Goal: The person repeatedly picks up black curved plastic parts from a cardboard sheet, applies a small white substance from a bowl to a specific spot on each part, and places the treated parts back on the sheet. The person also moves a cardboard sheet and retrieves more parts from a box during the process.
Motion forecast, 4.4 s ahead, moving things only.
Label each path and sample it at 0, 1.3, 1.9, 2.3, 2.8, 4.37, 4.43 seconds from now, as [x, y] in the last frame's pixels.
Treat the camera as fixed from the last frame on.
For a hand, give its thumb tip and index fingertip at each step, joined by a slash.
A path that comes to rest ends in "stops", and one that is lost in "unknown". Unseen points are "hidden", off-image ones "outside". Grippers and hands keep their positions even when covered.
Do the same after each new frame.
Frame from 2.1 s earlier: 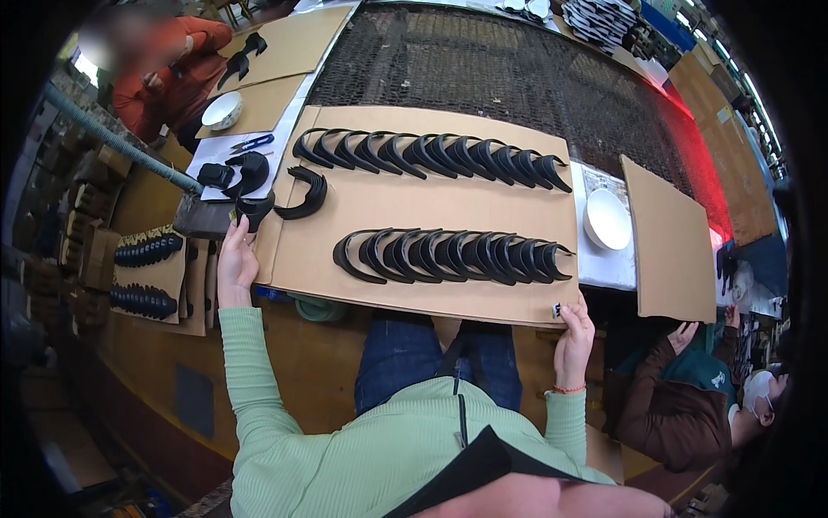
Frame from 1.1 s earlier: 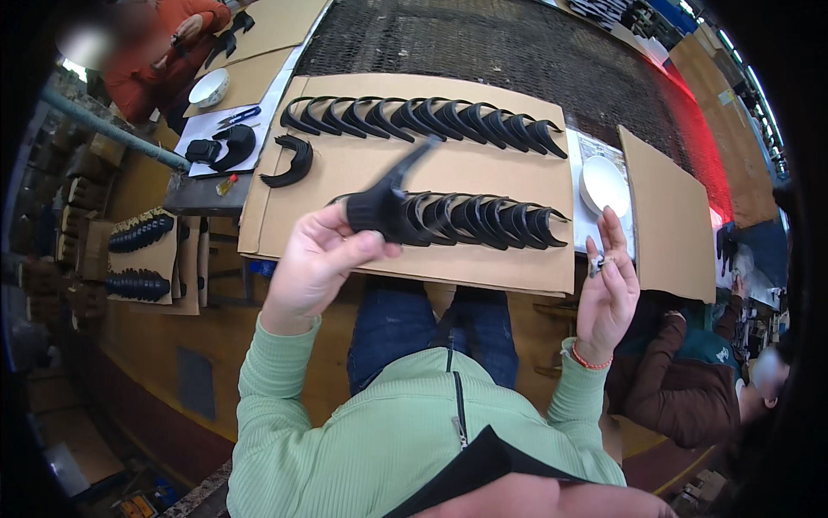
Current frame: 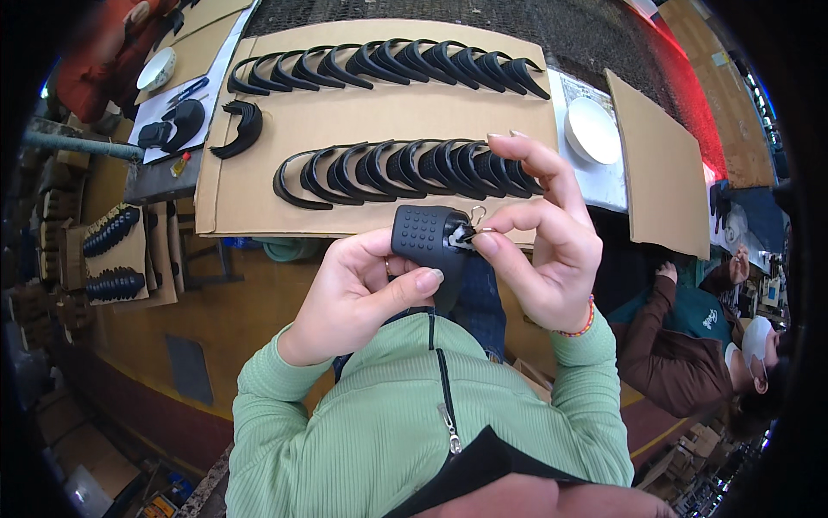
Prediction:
binder clip with white swab: [464, 234] [454, 237] [450, 244] [447, 252] [445, 266] [452, 312] [456, 311]
black curved plastic part: [430, 241] [425, 234] [420, 225] [416, 219] [410, 208] [396, 187] [397, 187]
left hand: [433, 273]/[450, 236] [426, 260]/[440, 239] [419, 251]/[434, 227] [416, 243]/[429, 219] [415, 236]/[425, 209] [406, 214]/[416, 197] [404, 215]/[416, 194]
right hand: [484, 244]/[490, 227] [476, 242]/[481, 229] [473, 250]/[479, 234] [472, 256]/[479, 240] [470, 270]/[476, 256] [473, 317]/[476, 309] [478, 313]/[484, 303]

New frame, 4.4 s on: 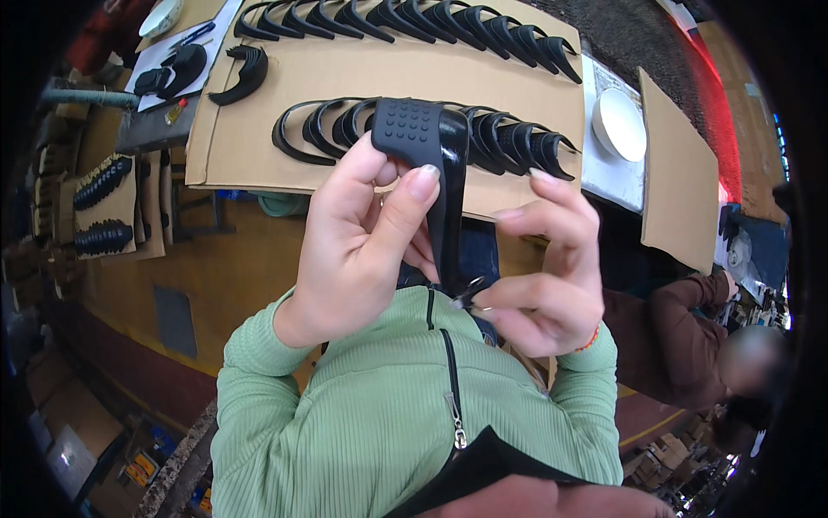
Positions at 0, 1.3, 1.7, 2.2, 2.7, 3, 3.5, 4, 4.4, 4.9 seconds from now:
binder clip with white swab: [468, 295] [459, 234] [463, 222] [563, 171] [638, 165] [628, 141] [612, 132] [634, 125] [576, 246] [492, 287]
black curved plastic part: [424, 145] [206, 116] [244, 133] stops
black curved plastic part: [248, 74] [248, 74] [248, 74] [248, 74] [247, 68] [239, 68] [207, 49] [331, 89] [481, 229] [465, 251]
left hand: [427, 179]/[442, 157] [211, 141]/[217, 112] [233, 142]/[253, 138] [220, 118]/[221, 118] [261, 62]/[248, 50] [230, 58]/[232, 45] [194, 80]/[183, 49] [308, 153]/[305, 70] [473, 280]/[491, 137] [461, 295]/[486, 145]
right hand: [492, 300]/[501, 291] [469, 243]/[472, 229] [474, 231]/[481, 216] [573, 177]/[580, 171] [641, 174]/[646, 168] [632, 145]/[634, 144] [613, 135]/[615, 132] [639, 126]/[641, 126] [586, 245]/[601, 231] [500, 306]/[509, 288]

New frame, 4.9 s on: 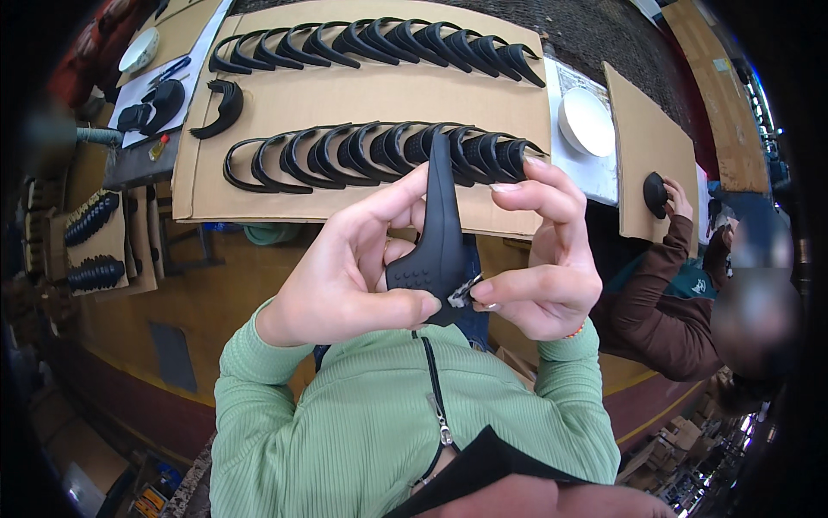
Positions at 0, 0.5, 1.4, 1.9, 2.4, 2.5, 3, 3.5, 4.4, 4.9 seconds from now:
binder clip with white swab: [463, 294] [461, 291] [463, 267] [466, 254] [476, 238] [478, 235] [494, 215] [509, 249] [546, 215] [466, 210]
black curved plastic part: [432, 263] [432, 262] [431, 268] [431, 280] [438, 297] [438, 302] [441, 319] [431, 279] [420, 227] [427, 219]
left hand: [433, 304]/[446, 161] [437, 303]/[441, 161] [433, 315]/[433, 165] [433, 320]/[444, 168] [435, 340]/[459, 183] [433, 345]/[458, 187] [425, 359]/[463, 206] [421, 323]/[429, 173] [404, 279]/[432, 227] [426, 260]/[448, 230]
right hand: [474, 311]/[478, 293] [471, 301]/[480, 290] [473, 278]/[487, 271] [477, 266]/[491, 257] [483, 252]/[498, 249] [485, 251]/[501, 247] [497, 229]/[517, 223] [509, 257]/[532, 243] [543, 221]/[560, 203] [482, 226]/[491, 204]

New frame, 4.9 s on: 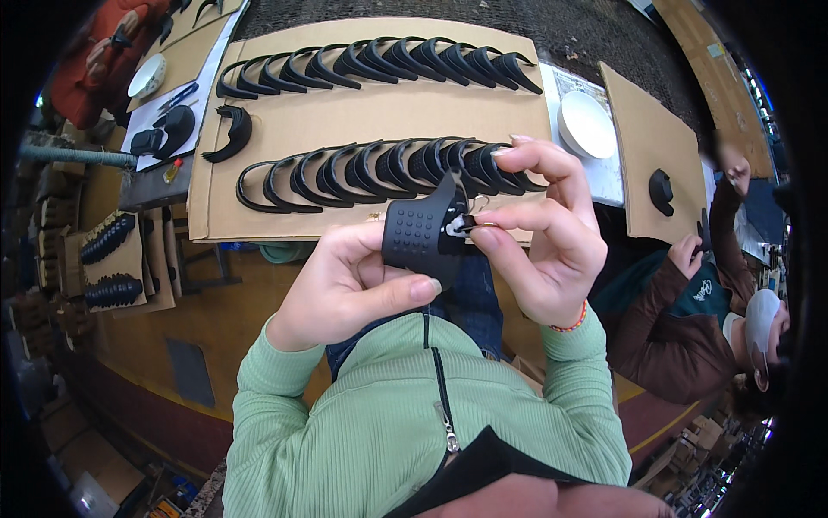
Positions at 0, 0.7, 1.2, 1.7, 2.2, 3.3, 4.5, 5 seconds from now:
binder clip with white swab: [462, 224] [449, 235] [446, 238] [443, 246] [442, 256] [440, 294] [430, 240] [423, 310]
black curved plastic part: [424, 234] [417, 229] [414, 228] [412, 222] [406, 212] [397, 195] [395, 204] [246, 184]
left hand: [425, 273]/[446, 244] [421, 276]/[440, 264] [412, 268]/[430, 278] [406, 255]/[429, 274] [400, 243]/[427, 254] [396, 226]/[421, 237] [364, 237]/[407, 236] [231, 219]/[249, 187]
right hand: [478, 238]/[485, 217] [465, 247]/[472, 223] [465, 244]/[469, 226] [463, 253]/[468, 234] [461, 265]/[466, 244] [461, 302]/[467, 285] [442, 252]/[448, 231] [440, 314]/[434, 306]

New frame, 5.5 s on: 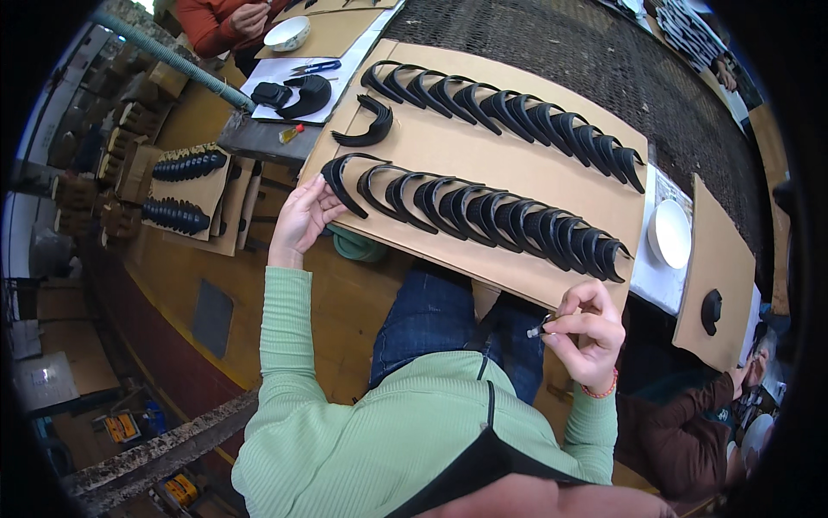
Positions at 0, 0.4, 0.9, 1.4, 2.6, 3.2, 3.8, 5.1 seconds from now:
binder clip with white swab: [538, 330] [554, 319] [593, 304] [604, 298] [617, 286] [636, 284] [676, 244] [702, 262]
black curved plastic part: [379, 124] [379, 124] [378, 116] [355, 109] [244, 130] [233, 130] [279, 125] [536, 288]
black curved plastic part: [386, 126] [386, 126] [386, 117] [363, 109] [247, 133] stops
left hand: [318, 177]/[336, 174] [324, 178]/[332, 180] [390, 133]/[373, 111] [359, 124]/[348, 111] [249, 118]/[246, 122] [215, 119]/[211, 118] [247, 149]/[240, 116] [522, 321]/[533, 210]
right hand: [543, 339]/[549, 325] [558, 327]/[565, 314] [597, 310]/[605, 301] [606, 303]/[614, 297] [622, 291]/[628, 288] [640, 291]/[646, 288] [677, 247]/[682, 247] [705, 274]/[707, 262]

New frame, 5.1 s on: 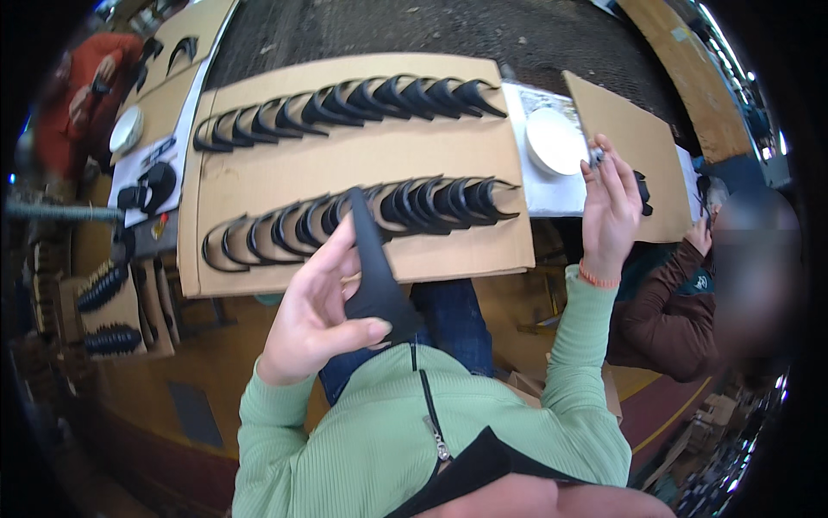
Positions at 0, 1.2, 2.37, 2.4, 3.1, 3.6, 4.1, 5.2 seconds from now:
binder clip with white swab: [596, 158] [431, 351] [431, 321] [431, 321] [435, 302] [443, 286] [458, 254] [464, 313]
black curved plastic part: [379, 293] [400, 332] [402, 338] [402, 339] [407, 358] [411, 370] [408, 370] [390, 304]
left hand: [388, 327]/[361, 207] [409, 372]/[398, 249] [415, 369]/[400, 240] [415, 370]/[401, 240] [411, 388]/[414, 258] [408, 400]/[419, 271] [401, 397]/[412, 278] [382, 339]/[397, 297]
right hand: [605, 168]/[602, 155] [444, 358]/[443, 350] [444, 328]/[451, 325] [444, 327]/[451, 324] [448, 311]/[455, 310] [451, 294]/[463, 293] [464, 272]/[477, 259] [471, 312]/[480, 298]

